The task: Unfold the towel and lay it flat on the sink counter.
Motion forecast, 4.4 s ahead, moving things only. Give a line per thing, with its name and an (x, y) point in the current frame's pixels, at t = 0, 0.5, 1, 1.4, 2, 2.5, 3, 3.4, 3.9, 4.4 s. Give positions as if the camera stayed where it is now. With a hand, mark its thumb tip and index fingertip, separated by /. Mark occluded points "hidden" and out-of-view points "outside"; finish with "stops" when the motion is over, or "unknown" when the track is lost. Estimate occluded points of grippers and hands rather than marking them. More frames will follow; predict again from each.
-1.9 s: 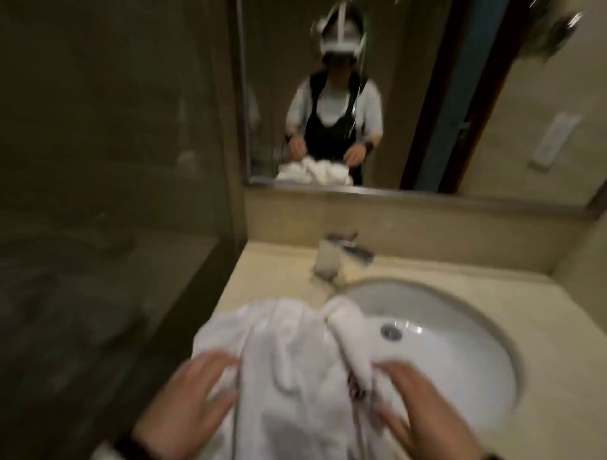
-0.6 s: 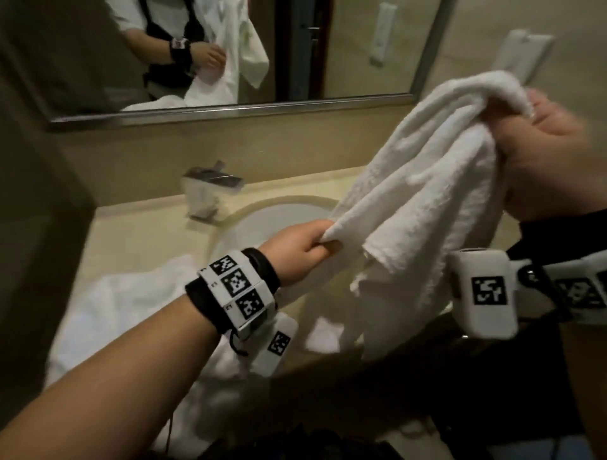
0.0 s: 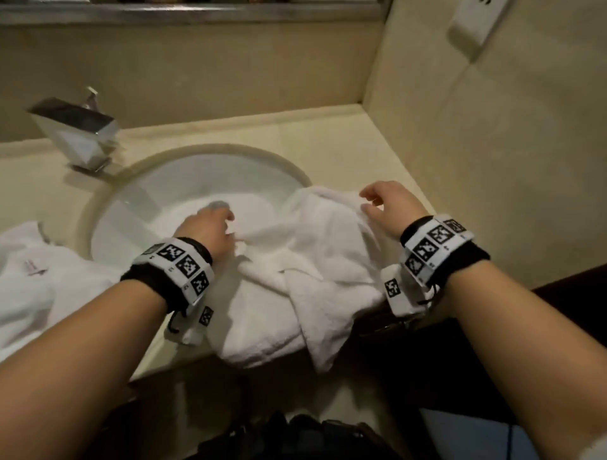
white towel with red flower logo: (302, 270) (342, 259) (357, 283) (348, 263) (355, 237) (343, 177) (298, 186) (300, 191) (310, 212) (322, 225)
left hand: (235, 233)/(233, 217) (334, 266)/(331, 263) (399, 191)/(391, 181) (402, 146)/(396, 131) (202, 22)/(210, 15) (192, 28)/(190, 40) (205, 109)/(206, 119) (208, 118)/(199, 115) (301, 273)/(300, 260) (286, 286)/(284, 274)
right hand: (360, 202)/(360, 194) (397, 283)/(392, 264) (398, 195)/(404, 181) (429, 140)/(426, 139) outside outside (352, 86)/(354, 89) (343, 108)/(344, 105) (341, 242)/(339, 242) (403, 280)/(398, 273)

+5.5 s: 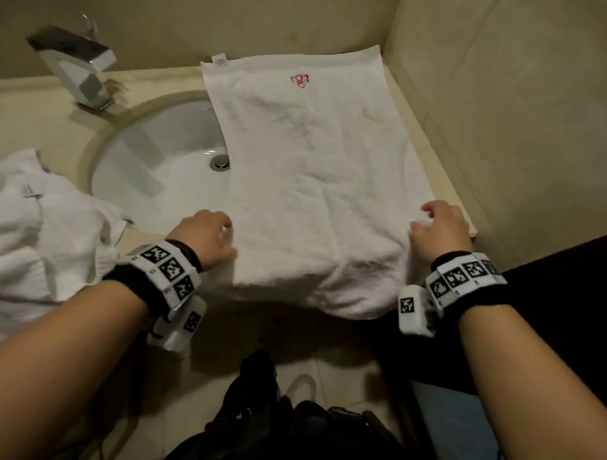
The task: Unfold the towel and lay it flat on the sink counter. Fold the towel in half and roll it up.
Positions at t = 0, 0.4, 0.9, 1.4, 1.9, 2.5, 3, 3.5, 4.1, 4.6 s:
white towel with red flower logo: (318, 194) (316, 194) (312, 190) (319, 188) (312, 185) (304, 203) (321, 189) (312, 173) (311, 174) (346, 180)
left hand: (234, 244)/(231, 227) (226, 268)/(227, 268) (219, 132)/(204, 135) (223, 114)/(228, 117) (217, 124)/(211, 124) (227, 280)/(229, 275) (230, 280)/(248, 267) (258, 235)/(264, 226) (240, 213)/(253, 218) (334, 156)/(348, 160)
right hand: (410, 222)/(417, 211) (429, 223)/(431, 224) (388, 116)/(389, 113) (396, 112)/(399, 114) (391, 108)/(394, 107) (437, 240)/(439, 243) (389, 236)/(388, 239) (236, 263)/(265, 246) (338, 279)/(318, 295) (449, 286)/(430, 291)

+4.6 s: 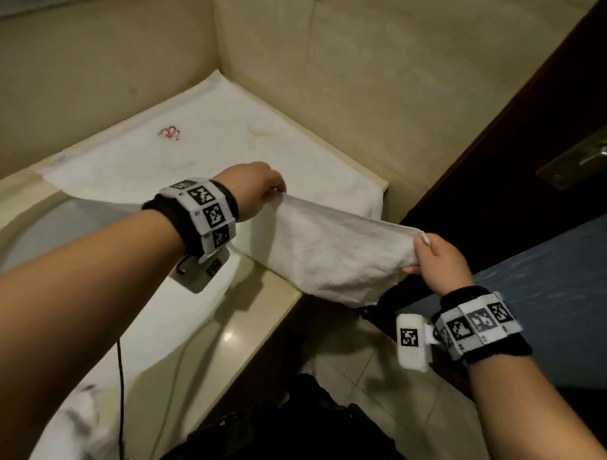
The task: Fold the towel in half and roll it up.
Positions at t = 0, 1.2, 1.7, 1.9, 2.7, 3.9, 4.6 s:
white towel with red flower logo: (280, 199) (261, 195) (245, 167) (270, 176) (249, 176) (249, 186) (260, 187)
left hand: (275, 188)/(283, 184) (151, 155)/(158, 158) (101, 71)/(114, 65) (138, 86)/(117, 70) (166, 139)/(157, 142) (153, 138)/(130, 136) (169, 137)/(150, 147)
right hand: (414, 234)/(403, 245) (230, 164)/(232, 161) (230, 100)/(236, 113) (281, 117)/(287, 128) (236, 110)/(243, 104) (216, 108)/(226, 107) (250, 117)/(265, 121)

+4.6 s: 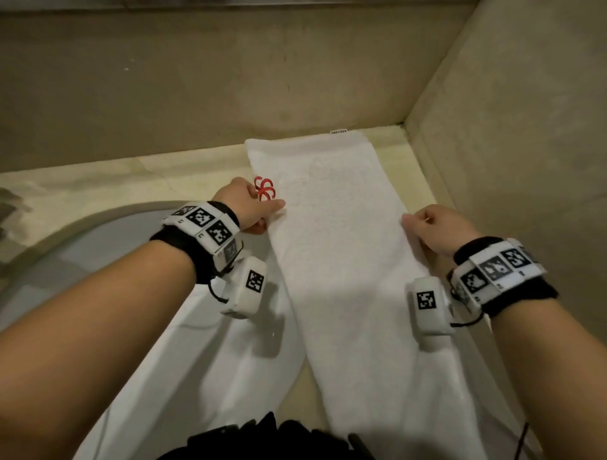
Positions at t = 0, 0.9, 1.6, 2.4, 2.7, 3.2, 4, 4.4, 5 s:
white towel with red flower logo: (356, 289) (366, 311) (351, 341) (361, 382) (358, 376) (362, 377) (363, 375) (364, 373) (343, 324)
left hand: (285, 199)/(260, 196) (311, 284)/(310, 280) (289, 334)/(284, 337) outside outside outside outside outside (264, 275)/(260, 248)
right hand: (400, 214)/(415, 231) (436, 289)/(444, 296) (420, 360)/(419, 353) (462, 411)/(462, 424) outside/(437, 433) outside (472, 454)/outside (467, 430)/(473, 448) (384, 270)/(379, 253)

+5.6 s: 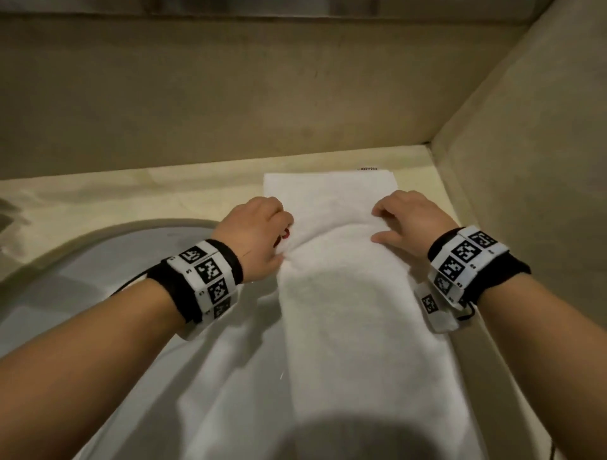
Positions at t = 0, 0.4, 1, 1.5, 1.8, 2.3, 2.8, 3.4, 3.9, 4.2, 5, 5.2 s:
white towel with red flower logo: (356, 308) (360, 323) (360, 324) (371, 342) (382, 335) (379, 280) (359, 255) (355, 256) (399, 380) (404, 396) (399, 426) (405, 440)
left hand: (282, 252)/(286, 219) (287, 245)/(292, 231) (280, 246)/(289, 229) (300, 256)/(295, 245) (318, 263)/(313, 228) (309, 142)/(303, 123) (294, 167)/(279, 144) (270, 162)/(260, 158) outside outside outside outside
right hand: (371, 236)/(373, 212) (361, 249)/(361, 211) (381, 242)/(377, 222) (402, 253)/(410, 222) (426, 225)/(428, 209) (437, 156)/(451, 123) (388, 158)/(403, 136) (411, 135)/(415, 142) (475, 396)/(468, 396) outside outside outside

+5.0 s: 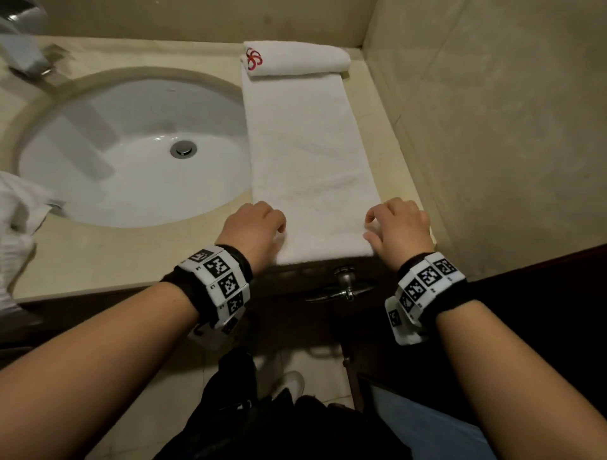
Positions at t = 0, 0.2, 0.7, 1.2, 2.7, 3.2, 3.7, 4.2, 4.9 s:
white towel with red flower logo: (305, 152) (305, 150) (307, 153) (310, 153) (314, 163) (310, 174) (311, 182) (310, 174) (306, 150)
left hand: (281, 234)/(280, 225) (288, 245)/(291, 237) (266, 229)/(261, 221) (277, 243)/(278, 229) (300, 228)/(295, 192) (301, 237)/(292, 198) (293, 186)/(279, 198) (270, 130)/(260, 130) (300, 210)/(301, 178)
right hand: (367, 232)/(369, 222) (349, 269)/(357, 248) (356, 224)/(362, 214) (350, 223)/(344, 214) (324, 217)/(321, 204) (317, 214)/(315, 207) (309, 212)/(313, 205) (309, 196)/(312, 192) (308, 183)/(316, 177)

